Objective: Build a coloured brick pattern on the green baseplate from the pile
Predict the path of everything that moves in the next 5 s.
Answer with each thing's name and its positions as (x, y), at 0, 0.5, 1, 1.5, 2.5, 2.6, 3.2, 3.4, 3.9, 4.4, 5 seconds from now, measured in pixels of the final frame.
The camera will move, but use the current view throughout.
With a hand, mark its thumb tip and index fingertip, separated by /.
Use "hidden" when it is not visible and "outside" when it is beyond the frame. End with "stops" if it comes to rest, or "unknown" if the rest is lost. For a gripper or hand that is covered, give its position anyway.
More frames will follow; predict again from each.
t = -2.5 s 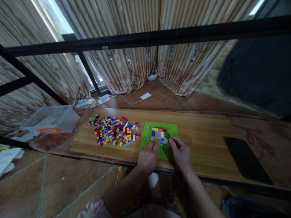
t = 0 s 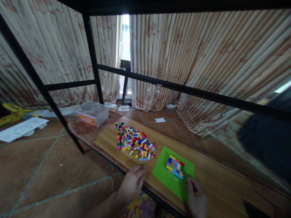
left hand: (142, 177)/(149, 174) (132, 160)/(137, 154) (123, 142)/(124, 137) (112, 134)/(113, 131) (113, 134)/(114, 131) stops
right hand: (188, 180)/(187, 179) (172, 153)/(171, 154) (168, 159)/(168, 164) (167, 158)/(167, 163) (188, 153)/(182, 153) (187, 157)/(183, 158) (186, 164)/(179, 163) (186, 164)/(180, 164) (171, 155)/(170, 155) (155, 150)/(155, 151) (180, 162)/(179, 162)

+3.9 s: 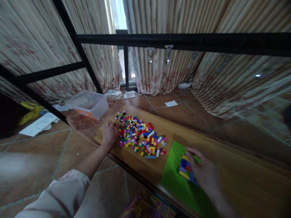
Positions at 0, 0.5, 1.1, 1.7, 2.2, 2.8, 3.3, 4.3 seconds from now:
small light blue brick: hidden hidden (199, 160) (186, 156) (185, 157) (185, 156) hidden hidden
right hand: (188, 154)/(185, 150) (165, 144)/(165, 145) (201, 163)/(199, 160) (186, 157)/(185, 156) (185, 158)/(185, 157) (186, 160)/(185, 156) (174, 147)/(171, 146) (165, 146)/(163, 145)

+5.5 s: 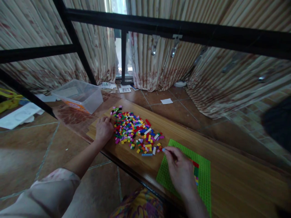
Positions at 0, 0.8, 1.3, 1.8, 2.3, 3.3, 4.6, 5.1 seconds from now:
small lavender brick: (164, 150) (182, 154) (182, 154) (184, 156) (185, 158) stops
small pale pink brick: hidden hidden hidden hidden hidden (190, 161) (184, 155) (185, 156)
right hand: (167, 151)/(164, 150) (185, 157)/(181, 153) (184, 156)/(181, 154) (182, 157)/(179, 154) (143, 144)/(142, 140) (191, 164)/(189, 160) (185, 158)/(183, 155) (187, 156)/(184, 155)

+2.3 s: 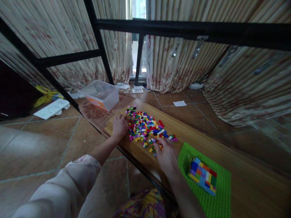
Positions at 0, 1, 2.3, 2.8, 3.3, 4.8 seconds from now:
small pale pink brick: hidden (208, 167) (201, 161) (202, 162) (202, 162) (200, 166)
right hand: (157, 143)/(155, 140) (208, 170)/(205, 165) (201, 163)/(198, 160) (204, 161)/(200, 160) (204, 161)/(199, 161) (170, 156)/(166, 155)

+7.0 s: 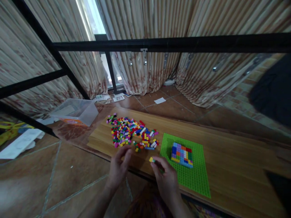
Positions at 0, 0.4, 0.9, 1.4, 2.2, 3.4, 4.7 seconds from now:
small yellow brick: (151, 160) (158, 167) (148, 172) (132, 156) hidden hidden hidden
small yellow brick: hidden hidden hidden hidden (146, 152) (183, 146) hidden
left hand: (130, 149)/(130, 147) (160, 163)/(158, 172) (152, 166)/(149, 173) (134, 152)/(134, 155) (137, 151)/(137, 157) (138, 148)/(139, 147) (149, 154)/(147, 156)
right hand: (154, 163)/(152, 159) (159, 170)/(156, 164) (156, 169)/(152, 165) (146, 151)/(141, 145) (146, 154)/(145, 152) (185, 147)/(180, 147) (183, 164)/(179, 158)

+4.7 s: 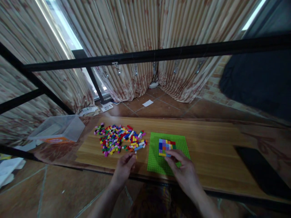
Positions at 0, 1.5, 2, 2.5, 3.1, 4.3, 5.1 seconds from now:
left hand: (137, 155)/(136, 157) (143, 157)/(146, 157) (143, 157)/(147, 158) (143, 158)/(147, 159) (148, 160)/(149, 156) (137, 152)/(139, 149) (137, 150)/(139, 149)
right hand: (167, 157)/(164, 153) (170, 142)/(168, 142) (169, 143)/(168, 142) (166, 143)/(166, 142) (166, 144)/(165, 143) (174, 152)/(175, 144) (180, 150)/(179, 145)

